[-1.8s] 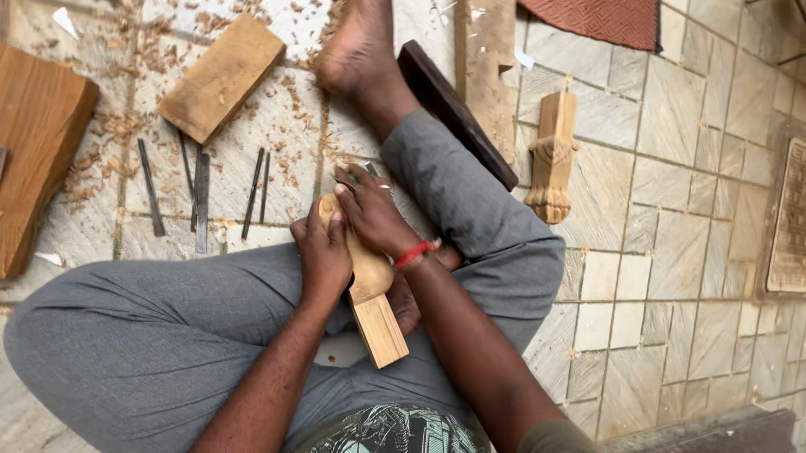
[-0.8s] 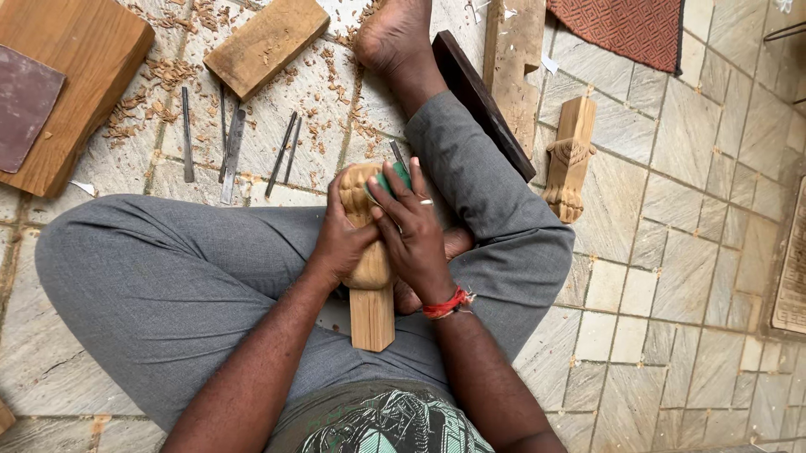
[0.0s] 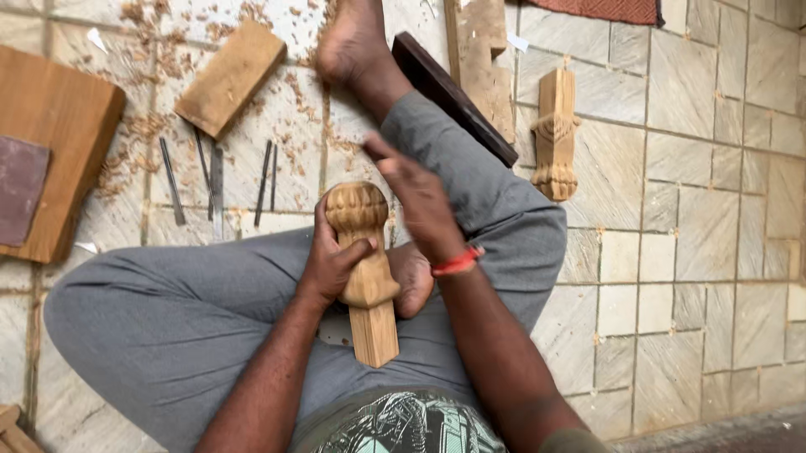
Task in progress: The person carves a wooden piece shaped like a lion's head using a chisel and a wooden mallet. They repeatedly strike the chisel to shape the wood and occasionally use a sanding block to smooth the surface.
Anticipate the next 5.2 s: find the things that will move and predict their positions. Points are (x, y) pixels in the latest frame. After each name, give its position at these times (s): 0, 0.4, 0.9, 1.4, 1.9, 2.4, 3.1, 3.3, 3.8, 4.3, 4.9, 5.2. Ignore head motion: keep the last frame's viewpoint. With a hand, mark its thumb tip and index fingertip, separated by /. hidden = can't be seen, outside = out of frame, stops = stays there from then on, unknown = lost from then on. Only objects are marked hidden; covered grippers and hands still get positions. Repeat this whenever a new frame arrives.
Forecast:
carved wooden lion-paw leg: (365, 271) (369, 266) (371, 276) (372, 263) (368, 266) (370, 266) (385, 267) (380, 263) (385, 256) (387, 248) (383, 243) (391, 248)
small folded maroon and green sandpaper: (379, 148) (393, 177) (372, 192) (407, 178) (378, 195) (350, 188) (385, 194) (374, 188) (381, 185) (416, 172) (395, 182) (413, 138)
left hand: (373, 231)/(340, 175) (379, 236)/(345, 181) (383, 232)/(345, 181) (379, 237)/(349, 183) (382, 242)/(350, 184) (387, 238)/(360, 188) (391, 241)/(362, 186) (385, 239)/(357, 187) (386, 238)/(357, 187) (385, 233)/(360, 183) (381, 229)/(358, 182) (388, 238)/(368, 189)
right hand: (389, 162)/(377, 136) (382, 212)/(376, 180) (353, 221)/(341, 190) (423, 188)/(406, 168) (386, 208)/(384, 177) (372, 205)/(357, 184) (386, 192)/(380, 175) (388, 198)/(380, 181) (391, 194)/(382, 179) (401, 174)/(394, 162) (395, 193)/(399, 181) (412, 156)/(418, 146)

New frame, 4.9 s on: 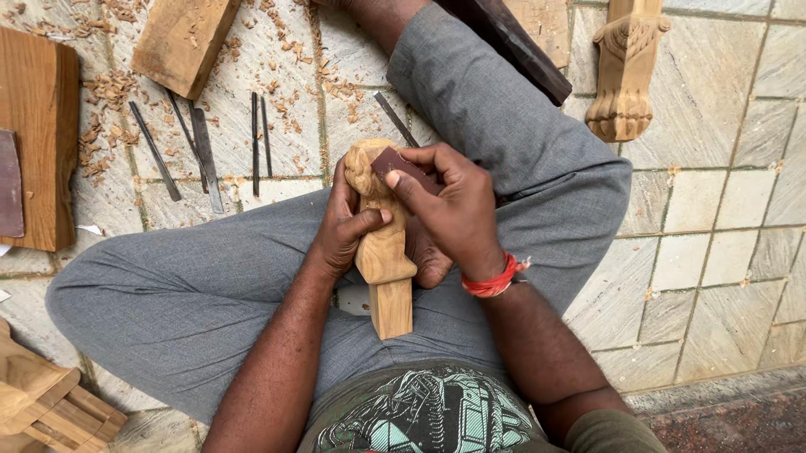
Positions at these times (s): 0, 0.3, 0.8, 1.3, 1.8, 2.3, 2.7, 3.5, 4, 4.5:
carved wooden lion-paw leg: (383, 242) (393, 248) (360, 104) (345, 135) (338, 166) stops
small folded maroon and green sandpaper: (394, 167) (412, 115) (531, 99) (429, 129) (400, 183) (386, 188) stops
narrow dark steel chisel: (397, 121) (397, 121) (397, 121) (397, 121) (397, 121) (403, 123) (381, 132) (334, 49) (346, 46) (347, 52)
dark wooden club mallet: (506, 34) (506, 34) (506, 34) (506, 34) (506, 34) (506, 34) (506, 34) outside outside outside
left hand: (387, 213)/(363, 145) (396, 222)/(375, 154) (334, 90)/(325, 52) (332, 120)/(316, 127) (248, 159)/(240, 173) (247, 114)/(240, 121) (334, 157)/(348, 126) (332, 71)/(328, 50) (342, 79)/(339, 60) (341, 79)/(336, 60)
right hand: (397, 176)/(404, 157) (417, 129)/(425, 112) (524, 87)/(526, 63) (426, 119)/(423, 103) (401, 174)/(407, 165) (412, 155)/(424, 149) (418, 137)/(422, 134) (474, 24)/(516, 3) outside (429, 35)/outside

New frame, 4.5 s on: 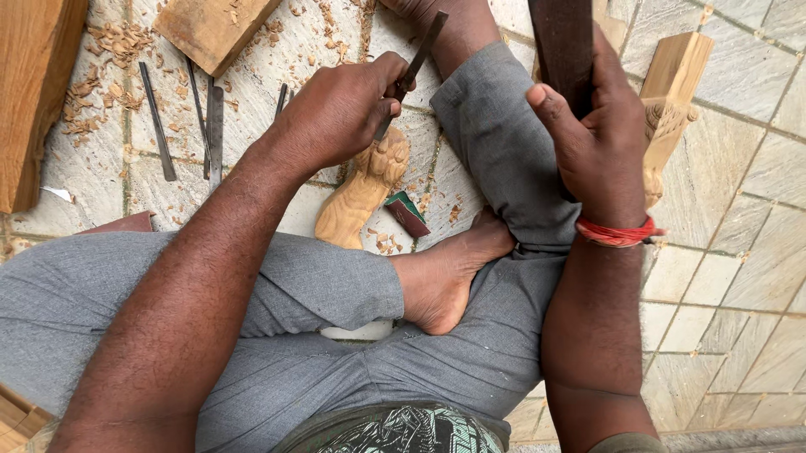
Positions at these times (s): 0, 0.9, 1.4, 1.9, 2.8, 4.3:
narrow dark steel chisel: (411, 76) (409, 82) (383, 62) (393, 72) (387, 75) (392, 81)
dark wooden club mallet: (564, 53) (534, 56) (587, 90) (550, 94) (525, 48) (542, 55)
left hand: (400, 102)/(398, 81) (400, 109)/(401, 88) (381, 82)/(382, 66) (389, 90)/(388, 71) (392, 87)/(389, 68) (393, 100)/(387, 85)
right hand: (518, 94)/(570, 15) (508, 113)/(548, 36) (542, 145)/(569, 90) (519, 134)/(549, 69) (507, 79)/(530, 32) (518, 90)/(540, 35)

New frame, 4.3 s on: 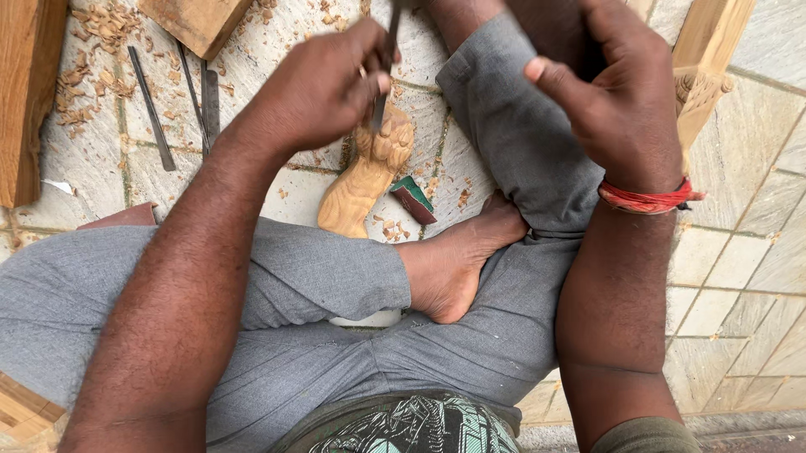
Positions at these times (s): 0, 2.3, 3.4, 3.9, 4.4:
narrow dark steel chisel: (387, 63) (338, 78) (335, 67) (347, 80) (345, 79)
dark wooden club mallet: (557, 31) (423, 16) hidden (405, 19) (423, 5)
left hand: (391, 80)/(384, 63) (348, 92)/(335, 72) (345, 90)/(333, 69) (350, 91)/(338, 71) (363, 95)/(346, 73)
right hand: (528, 71)/(555, 7) (453, 43)/(463, 4) unknown

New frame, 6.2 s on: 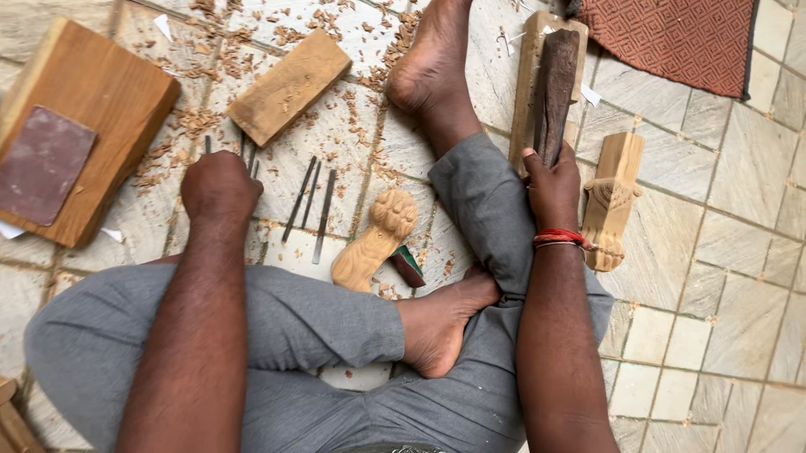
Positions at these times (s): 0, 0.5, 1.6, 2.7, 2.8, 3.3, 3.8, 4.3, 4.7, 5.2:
wide flat steel chisel: (253, 171) (383, 226) (378, 238) (376, 232) (377, 233) (378, 235) (379, 233) (382, 232) (385, 225) (384, 223)
dark wooden club mallet: (552, 107) (538, 83) (388, 316) (383, 323) (378, 340) (381, 335) (374, 337) (374, 337) (381, 287) (380, 288)
left hand: (263, 190)/(239, 189) (394, 274)/(395, 257) (367, 246)/(388, 230) (365, 245)/(388, 233) (364, 245)/(387, 234) (364, 245)/(389, 232) (362, 245)/(390, 233) (361, 240)/(390, 230) (365, 240)/(395, 231) (359, 245)/(388, 228)
right hand: (528, 153)/(544, 144) (513, 143)/(529, 142) (443, 318)/(460, 286) (449, 316)/(459, 289) (452, 322)/(459, 294) (442, 306)/(458, 283) (448, 304)/(458, 290) (439, 305)/(450, 291) (433, 304)/(453, 288) (430, 303)/(450, 293)

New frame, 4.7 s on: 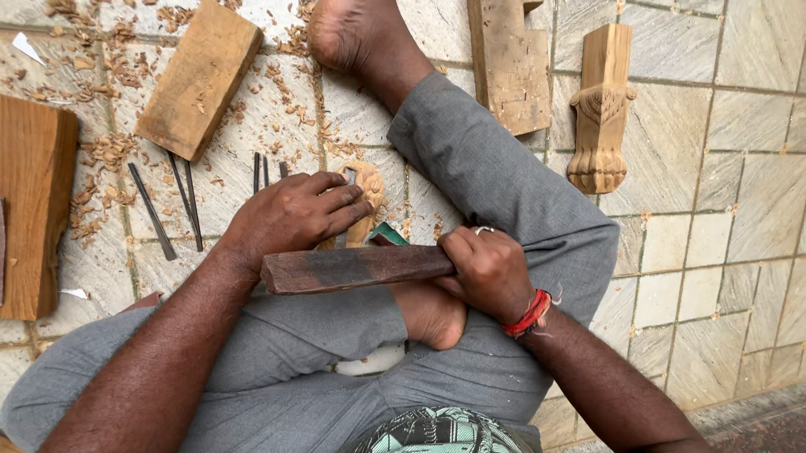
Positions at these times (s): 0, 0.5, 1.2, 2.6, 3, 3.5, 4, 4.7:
wide flat steel chisel: (345, 206) (344, 206) (336, 215) (337, 216) (338, 213) (340, 206) (321, 198) (332, 193)
dark wooden club mallet: (371, 267) (373, 266) (360, 289) (339, 316) (344, 274) (347, 264) (345, 299) (355, 260)
left hand: (343, 219)/(372, 201) (339, 225)/(365, 200) (328, 222)/(358, 213) (330, 216)/(363, 208) (334, 216)/(365, 200) (337, 226)/(363, 199) (329, 193)/(350, 188) (344, 219)/(352, 189)
right hand: (432, 271)/(450, 250) (431, 269)/(450, 254) (424, 281)/(435, 247) (413, 308)/(421, 260) (410, 298)/(421, 259) (410, 288)/(424, 256) (412, 290)/(428, 263) (411, 281)/(425, 254)

